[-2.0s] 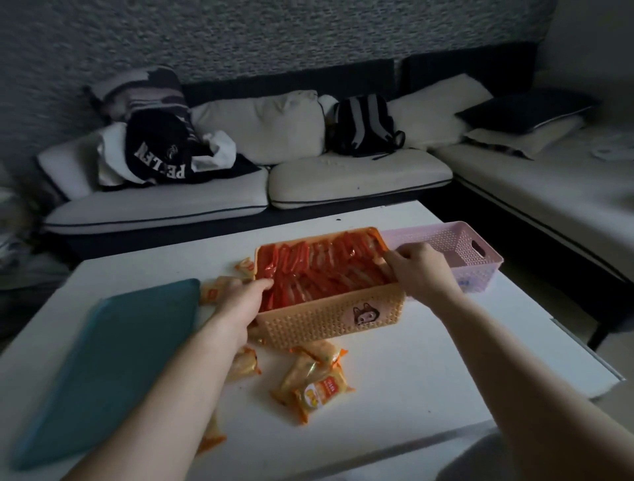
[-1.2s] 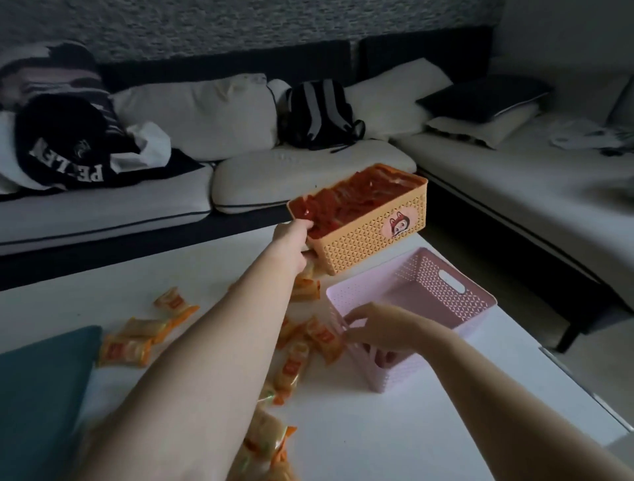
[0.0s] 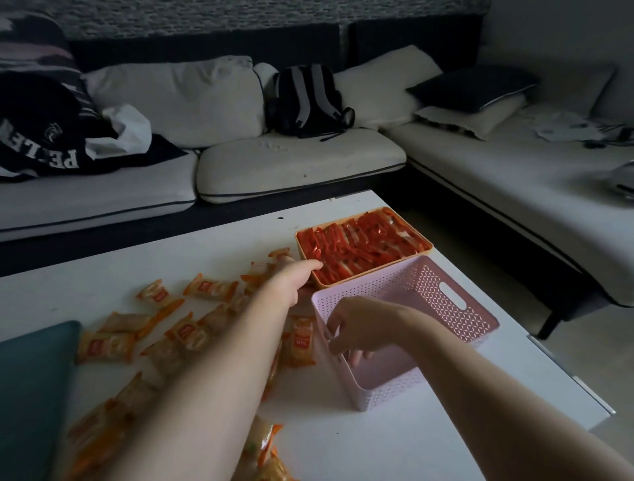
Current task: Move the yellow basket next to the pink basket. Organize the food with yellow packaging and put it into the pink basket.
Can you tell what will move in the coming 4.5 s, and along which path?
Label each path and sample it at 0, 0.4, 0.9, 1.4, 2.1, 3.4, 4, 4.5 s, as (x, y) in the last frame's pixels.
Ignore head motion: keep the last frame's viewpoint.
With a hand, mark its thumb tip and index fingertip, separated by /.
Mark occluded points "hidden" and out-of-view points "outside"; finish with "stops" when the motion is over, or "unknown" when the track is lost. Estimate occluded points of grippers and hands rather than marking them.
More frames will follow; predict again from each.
bunch of yellow snack packets: (260, 446) (260, 446) (214, 450) (208, 458) (109, 455) outside (210, 368) (390, 338)
left hand: (321, 267)/(312, 268) (241, 312)/(247, 314) outside/(194, 476) (96, 474)/(98, 458) (44, 480)/(9, 467) (72, 480)/outside (183, 347)/(213, 341) (368, 318)/(356, 309)
right hand: (332, 347)/(331, 345) (287, 311)/(286, 308) (234, 457)/(242, 409) outside/(223, 474) outside/(99, 463) outside/(133, 477) (209, 353)/(231, 321) (409, 307)/(424, 318)

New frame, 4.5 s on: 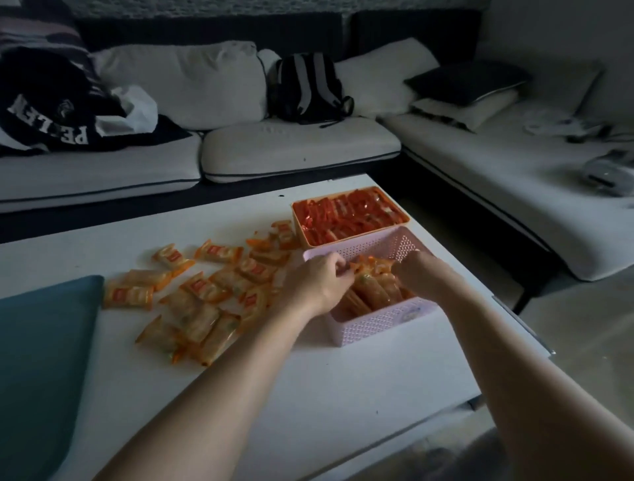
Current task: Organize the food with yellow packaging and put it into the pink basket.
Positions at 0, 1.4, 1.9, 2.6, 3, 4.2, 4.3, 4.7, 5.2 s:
pink basket: (374, 288) (344, 331) (338, 333) stops
bunch of yellow snack packets: (373, 286) (312, 337) (325, 335) (331, 324) (311, 324) (319, 325) (319, 326) (320, 328) (347, 319)
left hand: (356, 268)/(347, 264) (265, 298)/(274, 284) (272, 296)/(279, 283) (304, 303)/(292, 281) (279, 307)/(289, 276) (297, 352)/(307, 341) (296, 357)/(311, 339) (300, 356)/(312, 330) (326, 305)/(331, 285)
right hand: (391, 264)/(404, 275) (306, 298)/(289, 293) (330, 317)/(314, 305) (314, 271)/(321, 267) (301, 303)/(293, 281) (337, 299)/(330, 288) (338, 303)/(332, 288) (320, 306)/(320, 288) (337, 269)/(328, 290)

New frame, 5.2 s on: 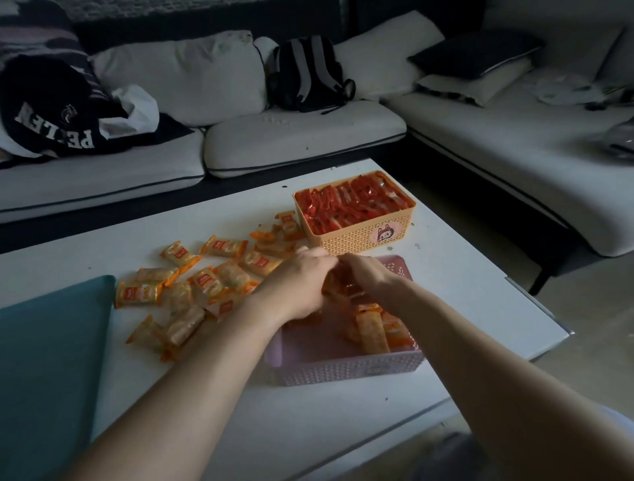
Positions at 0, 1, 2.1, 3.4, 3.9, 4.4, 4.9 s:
bunch of yellow snack packets: (352, 307) (324, 305) (320, 304) (315, 303) (307, 308) (301, 308) (304, 304)
bunch of yellow snack packets: (178, 328) (178, 328) (178, 328) (178, 328) (178, 328) (178, 328) (185, 344)
left hand: (331, 294)/(335, 274) (323, 310)/(310, 272) (285, 319)/(281, 302) (301, 314)/(301, 301) (290, 314)/(297, 295) (262, 316)/(261, 311) (166, 340)/(169, 332)
right hand: (341, 257)/(332, 279) (311, 299)/(328, 303) (358, 310)/(372, 312) (366, 321)/(367, 310) (320, 313)/(324, 308) (333, 311)/(333, 313) (196, 333)/(221, 292)

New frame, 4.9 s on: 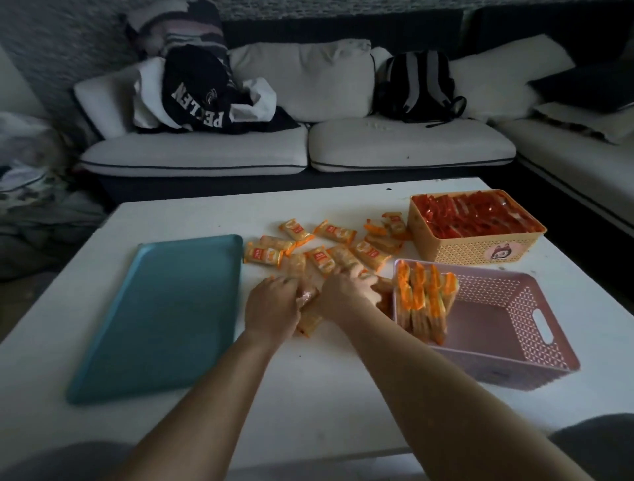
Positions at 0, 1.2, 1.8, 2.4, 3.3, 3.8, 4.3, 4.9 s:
bunch of yellow snack packets: (310, 305) (309, 307) (302, 324) (473, 264) (484, 332) (469, 323) (486, 322) (442, 326)
left hand: (298, 297)/(299, 291) (261, 309)/(264, 294) (296, 314)/(291, 313) (467, 259)/(466, 263) (468, 337)/(472, 318) (416, 327)/(426, 318) (423, 331)/(419, 298) (426, 322)/(426, 314)
right hand: (322, 298)/(342, 269) (327, 306)/(334, 285) (290, 312)/(313, 303) (461, 259)/(463, 243) (492, 282)/(482, 274) (474, 311)/(469, 292) (485, 284)/(491, 280) (440, 312)/(437, 319)

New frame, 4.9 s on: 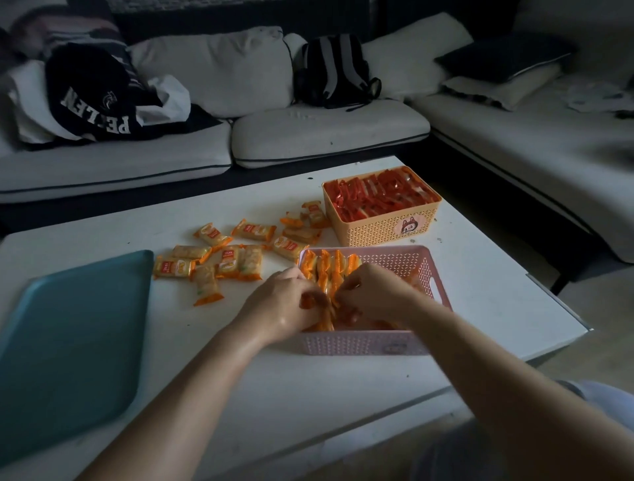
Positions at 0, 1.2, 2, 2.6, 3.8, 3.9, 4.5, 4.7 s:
bunch of yellow snack packets: (347, 309) (343, 308) (365, 306) (365, 307) (387, 314) (381, 314) (376, 308) (371, 307)
left hand: (327, 309)/(330, 301) (330, 297)/(335, 289) (347, 310)/(337, 293) (367, 305)/(359, 297) (377, 297)/(386, 307) (382, 302)/(382, 310) (378, 304)/(382, 294) (369, 289)/(376, 286)
right hand: (342, 296)/(342, 303) (339, 314)/(351, 311) (379, 281)/(379, 269) (383, 294)/(374, 298) (402, 288)/(400, 297) (418, 273)/(409, 270) (400, 280)/(379, 273) (383, 282)/(371, 276)

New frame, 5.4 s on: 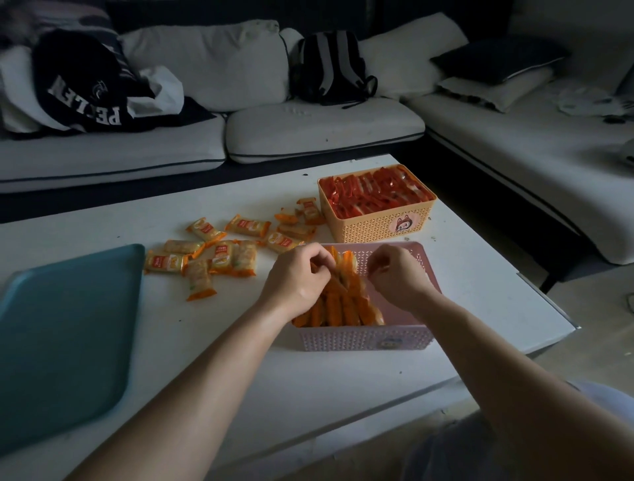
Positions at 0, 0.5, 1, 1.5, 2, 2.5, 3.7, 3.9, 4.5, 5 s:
bunch of yellow snack packets: (210, 260) (210, 260) (218, 255) (208, 257) (198, 246) (193, 272) (400, 287) stops
left hand: (326, 264)/(334, 266) (227, 273)/(223, 259) (206, 291)/(195, 261) (179, 263)/(176, 243) (193, 237)/(175, 241) (196, 255)/(184, 273) (382, 216)/(381, 233) (377, 252)/(380, 251) (360, 267)/(372, 264) (367, 273)/(376, 263)
right hand: (376, 274)/(365, 271) (282, 217)/(278, 217) (264, 253)/(272, 237) (229, 256)/(245, 254) (215, 251)/(216, 249) (200, 266)/(214, 265) (417, 212)/(414, 224) (407, 224)/(404, 225) (404, 288)/(391, 272) (395, 284)/(405, 276)

